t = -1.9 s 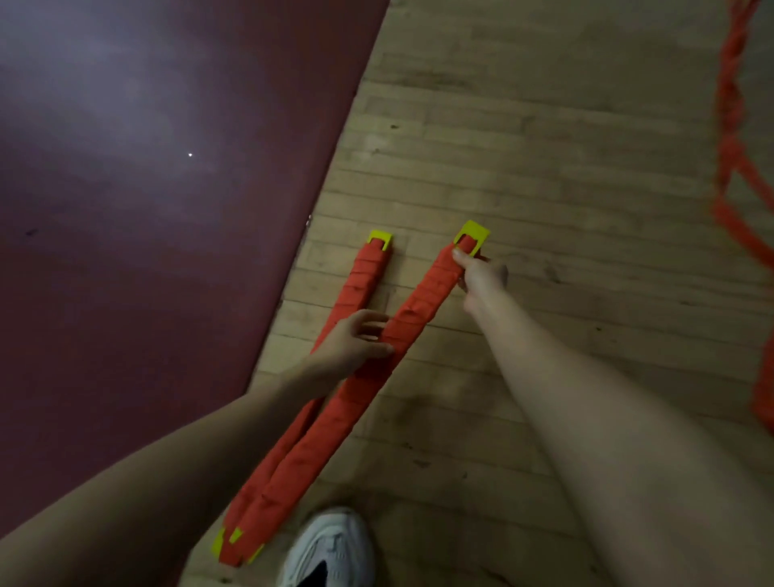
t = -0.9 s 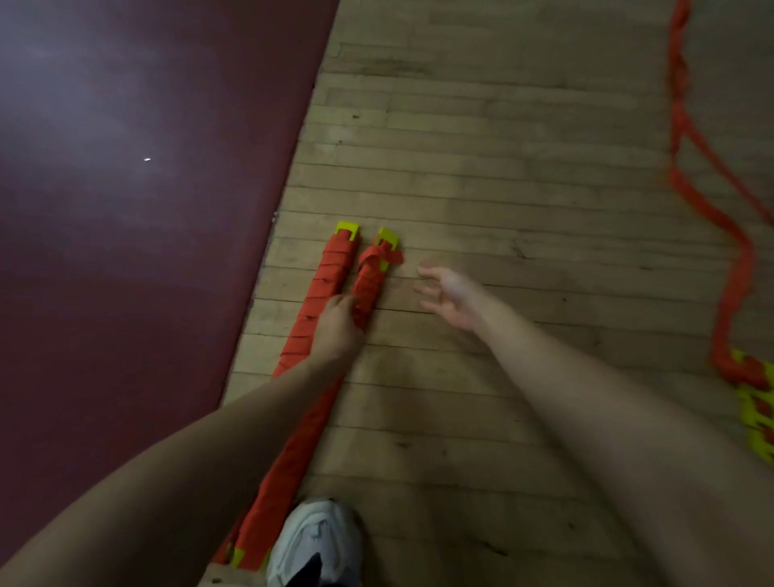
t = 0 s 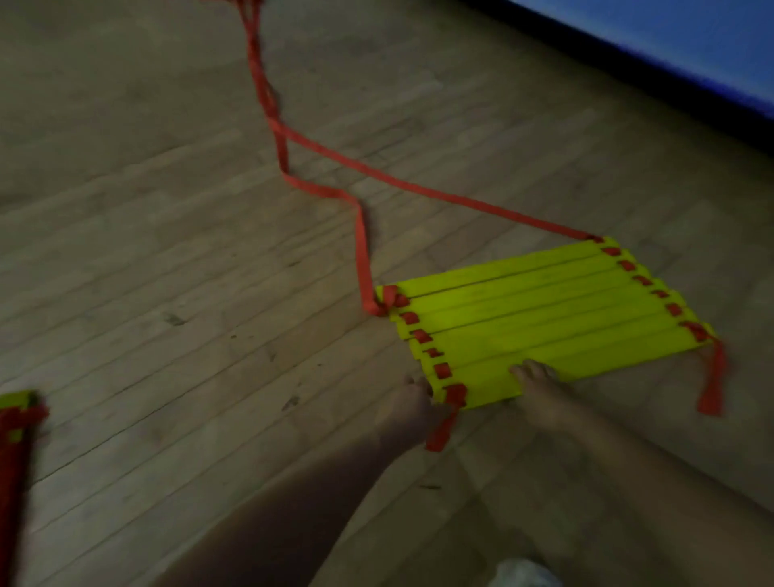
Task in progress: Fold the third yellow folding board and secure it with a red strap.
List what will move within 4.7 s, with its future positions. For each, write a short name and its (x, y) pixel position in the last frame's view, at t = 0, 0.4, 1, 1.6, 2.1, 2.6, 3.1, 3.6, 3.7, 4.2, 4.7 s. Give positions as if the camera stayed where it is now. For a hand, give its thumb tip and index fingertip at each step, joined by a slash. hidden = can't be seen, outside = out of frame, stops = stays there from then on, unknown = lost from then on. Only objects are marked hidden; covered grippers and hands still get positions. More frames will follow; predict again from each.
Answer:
yellow folding slat board with red straps: (542, 321) (538, 328) (358, 399) (343, 401) (342, 414) (339, 428) (328, 444) (332, 450) (330, 460) (331, 465) (325, 475)
left hand: (444, 405)/(426, 389) (393, 392)/(395, 391) (220, 507)/(222, 470) (270, 504)/(259, 495) (274, 452)/(267, 454) (280, 428)/(279, 432) (268, 438)/(274, 437) (271, 442)/(270, 443) (267, 439)/(263, 446) (270, 452)/(270, 453) (270, 466)/(268, 456)
right hand: (518, 404)/(512, 363) (523, 385)/(509, 363) (298, 460)/(279, 447) (364, 521)/(364, 463) (343, 485)/(343, 445) (325, 469)/(349, 473) (308, 480)/(331, 461) (322, 494)/(335, 475) (320, 500)/(330, 482) (362, 441)/(366, 442) (330, 469)/(351, 478)

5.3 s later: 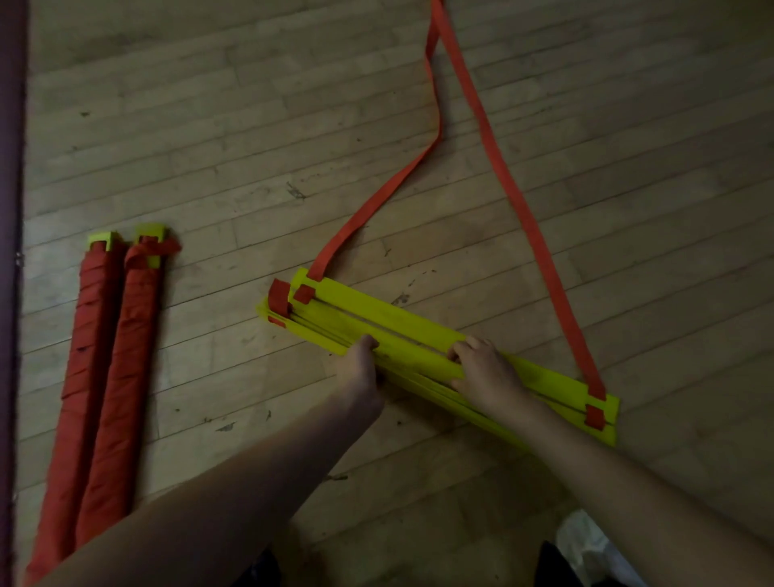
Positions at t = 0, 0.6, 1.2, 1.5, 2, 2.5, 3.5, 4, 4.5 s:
yellow folding slat board with red straps: (441, 367) (442, 382) (437, 381) (408, 369) (375, 344) (353, 341) (354, 338) (391, 359) (397, 379)
left hand: (379, 342)/(374, 342) (384, 325)/(393, 334) (377, 323)/(385, 329) (357, 311)/(360, 318) (357, 303)/(357, 312) (316, 309)/(323, 321) (345, 302)/(344, 314) (392, 286)/(398, 305) (407, 299)/(434, 345)
right hand: (442, 376)/(447, 351) (440, 369)/(445, 383) (450, 371)/(448, 364) (430, 388)/(435, 370) (452, 340)/(471, 337) (540, 333)/(513, 343) (473, 335)/(470, 333) (406, 230)/(393, 239) (402, 214)/(388, 224)

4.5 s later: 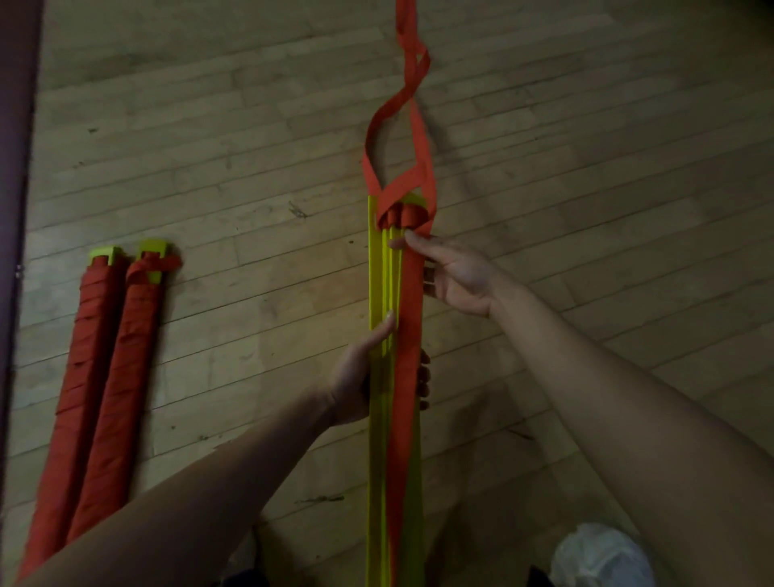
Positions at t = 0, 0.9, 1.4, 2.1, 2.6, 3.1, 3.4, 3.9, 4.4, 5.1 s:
yellow folding slat board with red straps: (395, 399) (397, 396) (401, 399) (390, 414) (370, 420) (384, 424) (391, 421) (374, 423) (345, 410) (375, 411)
left hand: (407, 321)/(432, 366) (430, 287)/(439, 314) (444, 283)/(449, 319) (432, 322)/(430, 328) (422, 306)/(413, 339) (441, 318)/(432, 359) (452, 326)/(444, 354) (426, 312)/(409, 326) (385, 279)/(374, 307) (428, 302)/(424, 329)
right hand: (403, 238)/(390, 248) (426, 177)/(405, 196) (426, 185)/(407, 192) (443, 246)/(426, 219) (425, 249)/(430, 249) (437, 243)/(445, 254) (446, 274)/(442, 285) (434, 258)/(463, 239) (473, 323)/(499, 372) (458, 255)/(450, 249)

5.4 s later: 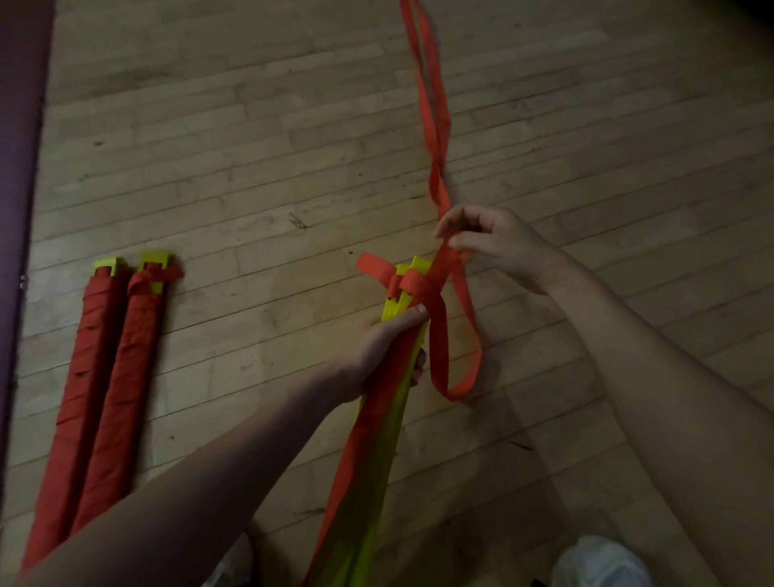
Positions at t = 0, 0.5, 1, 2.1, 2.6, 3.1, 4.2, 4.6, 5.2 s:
yellow folding slat board with red straps: (375, 424) (381, 421) (385, 419) (382, 422) (391, 422) (404, 423) (397, 422) stops
left hand: (429, 310)/(425, 344) (439, 325)/(432, 336) (442, 310)/(435, 336) (436, 311)/(430, 314) (440, 316)/(443, 333) (457, 327)/(471, 353) (436, 309)/(460, 331) (459, 351)/(442, 287) (447, 326)/(438, 298)
right hand: (447, 245)/(437, 238) (424, 261)/(426, 255) (428, 252)/(431, 250) (441, 273)/(443, 286) (444, 311)/(453, 311) (465, 330)/(440, 277) (434, 314)/(438, 304) (435, 308)/(439, 298) (433, 303)/(429, 293)

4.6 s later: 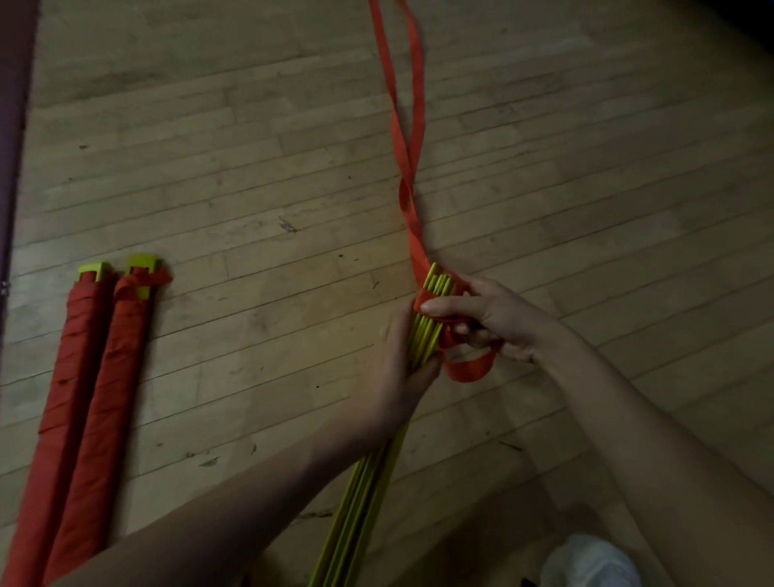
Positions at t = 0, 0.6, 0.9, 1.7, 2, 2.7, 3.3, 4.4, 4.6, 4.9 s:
left hand: (447, 353)/(429, 289) (435, 328)/(426, 301) (439, 329)/(432, 305) (428, 331)/(444, 333) (435, 329)/(468, 344) (440, 332)/(445, 349) (425, 317)/(425, 321) (400, 314)/(423, 343) (413, 310)/(442, 339) (417, 315)/(457, 346)
right hand: (422, 311)/(427, 301) (420, 305)/(417, 296) (444, 316)/(446, 285) (443, 325)/(437, 277) (451, 340)/(427, 309) (425, 326)/(421, 322) (437, 340)/(439, 326) (427, 332)/(428, 351) (422, 336)/(427, 335) (424, 338)/(425, 325)

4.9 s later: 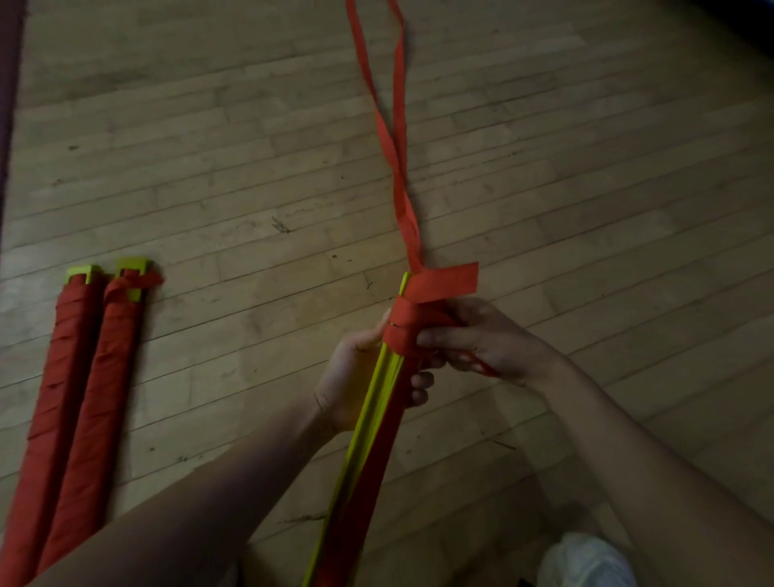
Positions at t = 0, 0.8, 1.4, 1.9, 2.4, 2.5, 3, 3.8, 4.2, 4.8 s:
yellow folding slat board with red straps: (373, 430) (371, 435) (378, 434) (388, 434) (393, 396) (386, 361) hidden hidden hidden hidden
left hand: (409, 316)/(450, 346) (410, 348)/(397, 306) (419, 357)/(415, 327) (424, 357)/(441, 359) (470, 333)/(448, 282) (500, 290)/(481, 227) unknown
right hand: (417, 338)/(418, 326) (442, 348)/(436, 347) (440, 345)/(446, 342) (443, 350)/(436, 345) (470, 259)/(477, 268) (512, 205)/(521, 216) unknown

